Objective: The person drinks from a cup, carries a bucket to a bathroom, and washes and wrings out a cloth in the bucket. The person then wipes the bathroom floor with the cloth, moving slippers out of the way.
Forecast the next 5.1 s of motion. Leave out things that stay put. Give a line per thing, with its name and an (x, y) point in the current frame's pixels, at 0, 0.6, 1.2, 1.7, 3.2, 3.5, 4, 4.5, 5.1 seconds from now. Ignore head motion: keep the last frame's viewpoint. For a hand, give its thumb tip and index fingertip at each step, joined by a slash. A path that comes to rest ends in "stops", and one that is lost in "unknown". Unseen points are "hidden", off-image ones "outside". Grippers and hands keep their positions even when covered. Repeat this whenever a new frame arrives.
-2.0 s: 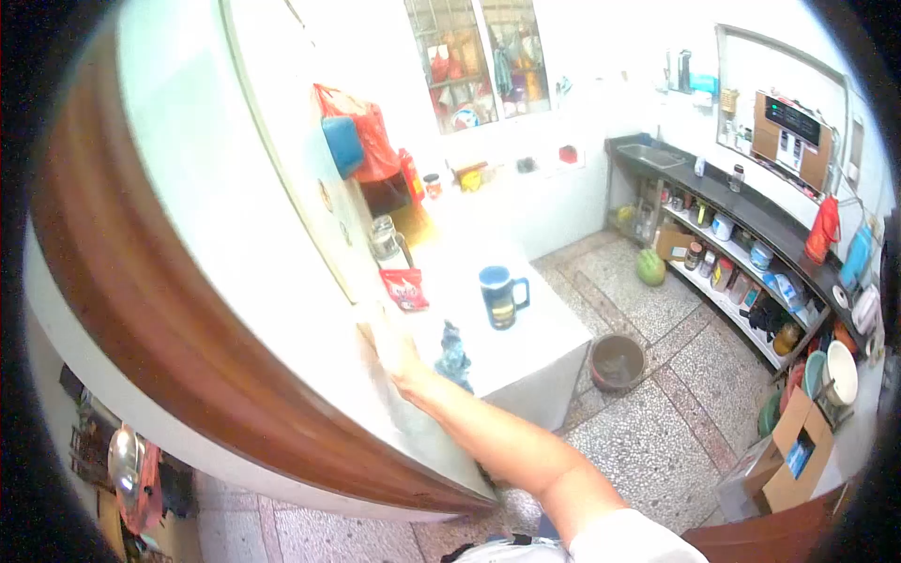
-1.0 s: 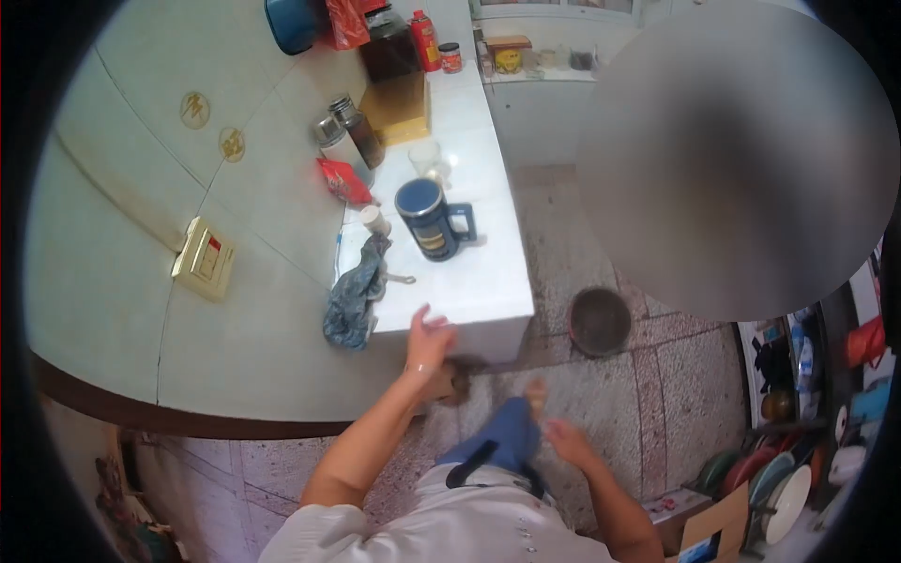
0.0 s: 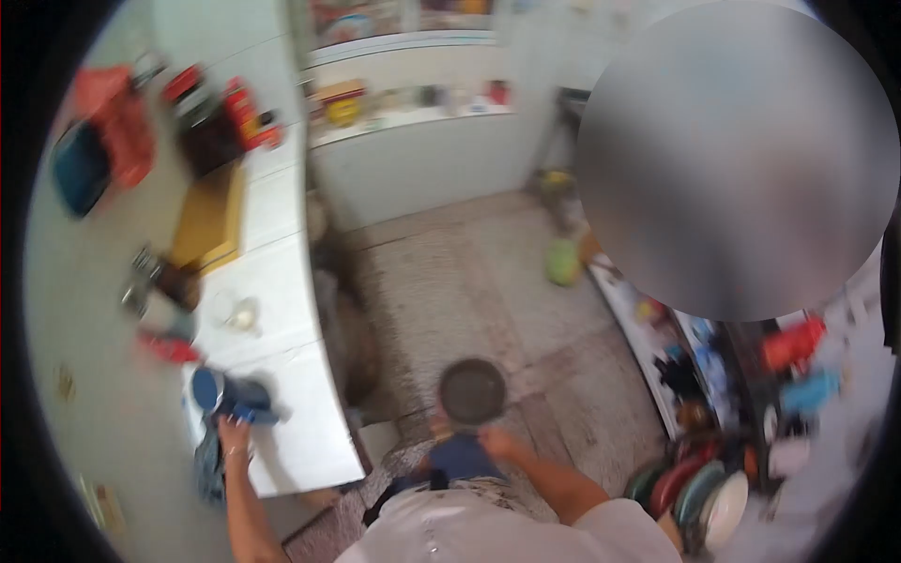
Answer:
blue-framed clear mug: (237, 397) (225, 398) (226, 416) (133, 459) hidden hidden hidden hidden hidden
round blue mug lid: (208, 388) (178, 391) (184, 367) hidden hidden hidden hidden hidden hidden
left hand: (249, 416)/(236, 406) (251, 403)/(220, 413) (243, 441)/(212, 425) (162, 514)/(109, 457) unknown
right hand: (480, 440)/(480, 436) (209, 412)/(179, 370) (215, 381)/(194, 337) (323, 429)/(310, 393) (327, 432)/(318, 396) (332, 435)/(319, 397) (333, 438)/(321, 400) (325, 438)/(317, 401) (328, 432)/(313, 391)

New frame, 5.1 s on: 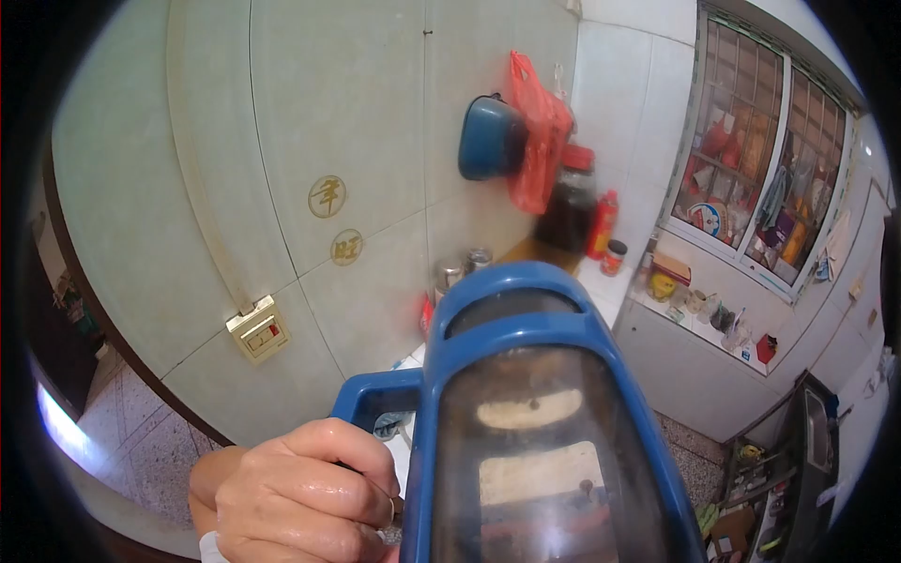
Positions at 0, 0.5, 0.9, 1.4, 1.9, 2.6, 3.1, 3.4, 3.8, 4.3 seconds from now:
blue-framed clear mug: (535, 419) (517, 393) (504, 441) (485, 396) stops
round blue mug lid: hidden hidden (558, 467) (484, 379) stops
blue patterned rag: (373, 407) (373, 407) (373, 407) (373, 407) (373, 407) (382, 472) (400, 547) (402, 447) stops
left hand: outside (413, 518)/(322, 502) (470, 463)/(465, 406) (483, 410)/(466, 386) (476, 413)/(452, 379) (360, 480)/(356, 469) (423, 550)/(426, 543) (466, 512)/(435, 493) (503, 524)/(493, 506) (501, 523)/(488, 504)
right hand: (517, 513)/(535, 482) (518, 504)/(536, 472) (547, 473)/(561, 444) (475, 396)/(479, 355) (472, 393)/(483, 358) outside outside outside outside (536, 558)/(535, 560)

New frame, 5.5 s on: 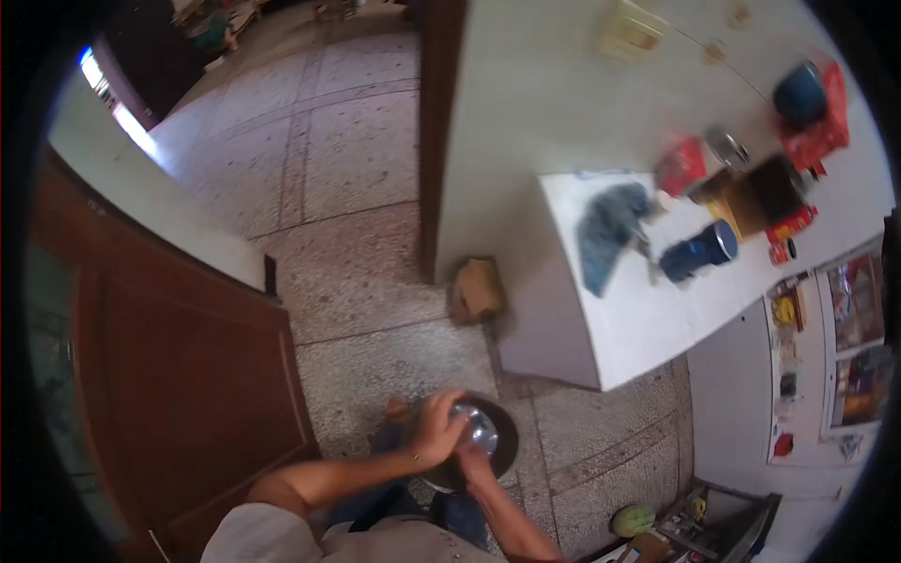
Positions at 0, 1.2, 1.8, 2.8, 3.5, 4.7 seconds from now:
dark bucket with red handle: (472, 442) (278, 184) (270, 145) (197, 168) (159, 211) (136, 322)
left hand: (467, 413)/(464, 397) (270, 153)/(265, 159) (257, 127)/(255, 129) (179, 154)/(183, 160) (141, 206)/(142, 203) (118, 324)/(118, 320)
right hand: (454, 449)/(457, 453) outside/(631, 3) (416, 161)/(427, 165) (283, 72)/(285, 74) (201, 109)/(202, 111) (115, 236)/(117, 239)

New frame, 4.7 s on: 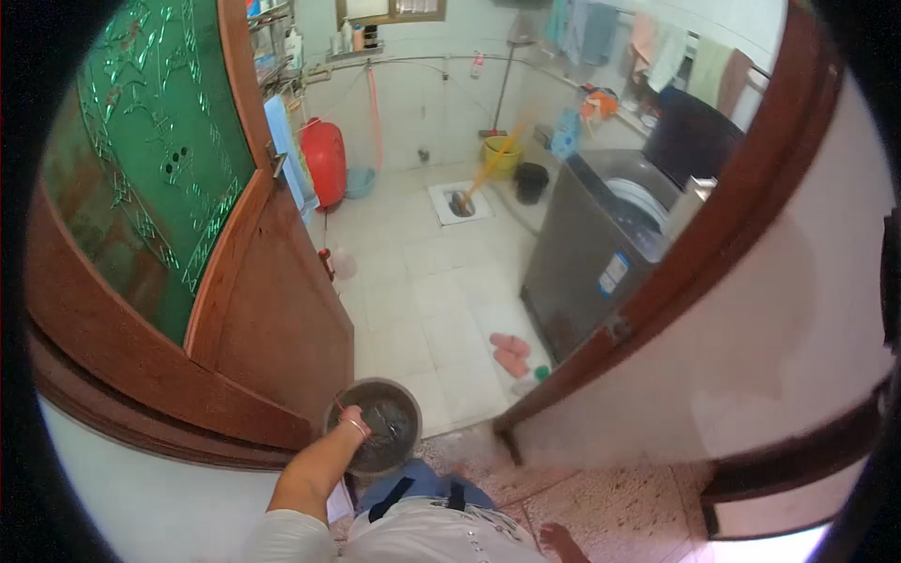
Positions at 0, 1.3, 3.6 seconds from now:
dark bucket with red handle: (374, 425) (395, 214) (421, 160)
left hand: (356, 409)/(358, 415) (373, 227)/(376, 233) (446, 167)/(445, 172)
right hand: (542, 533)/(538, 530) (503, 290)/(502, 296) (525, 134)/(525, 132)

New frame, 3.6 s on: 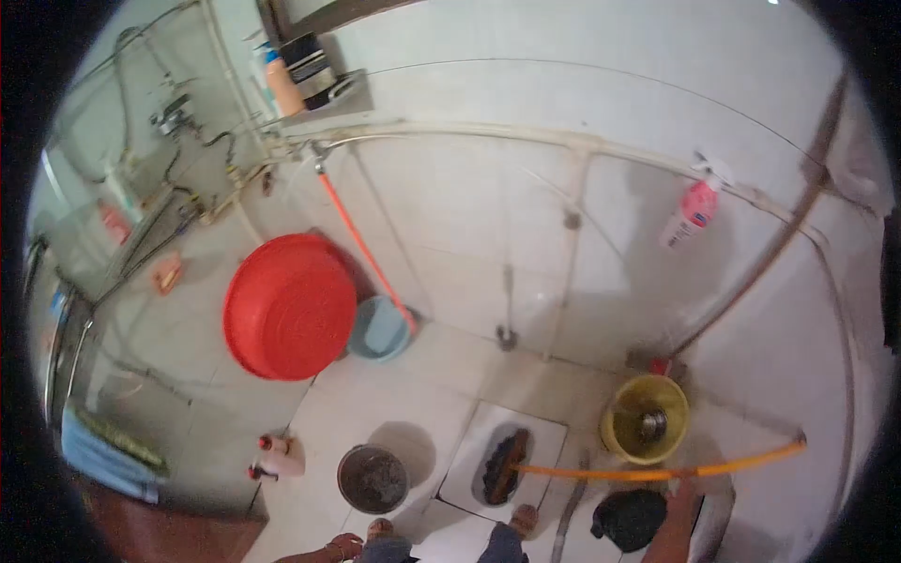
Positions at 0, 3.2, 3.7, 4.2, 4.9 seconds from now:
orange-handled broom: (626, 474) hidden (644, 171) (503, 387) (503, 387)

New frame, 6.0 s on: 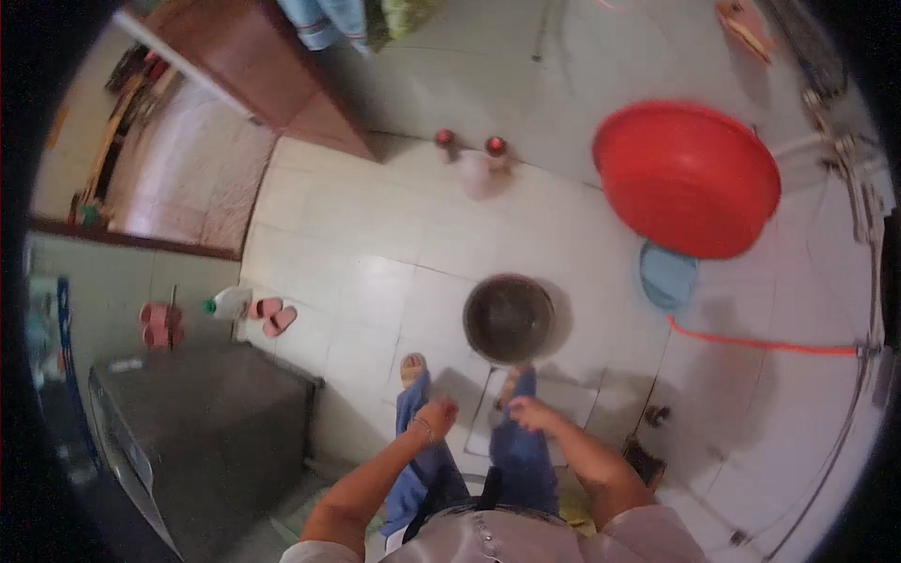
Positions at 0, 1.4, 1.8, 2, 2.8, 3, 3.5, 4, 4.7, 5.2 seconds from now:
dark grey cloth: hidden (502, 320) (512, 325) (512, 318) (521, 321) (532, 329) (513, 331) (506, 331) (517, 330) (517, 345)
left hand: (454, 414)/(454, 411) (501, 293)/(505, 296) (518, 304)/(526, 306) (517, 310)/(526, 313) (517, 317)/(520, 305) (515, 325)/(517, 312) (508, 337)/(514, 327) (515, 303)/(522, 315) (509, 329)/(519, 335) (512, 339)/(519, 345)
right hand: (510, 418)/(510, 412) (506, 328)/(508, 324) (516, 332)/(519, 329) (508, 324)/(510, 323) (535, 353)/(539, 351) (550, 350)/(553, 347) (511, 343)/(521, 328) (506, 351)/(508, 340) (538, 333)/(538, 323) (545, 335)/(536, 326)

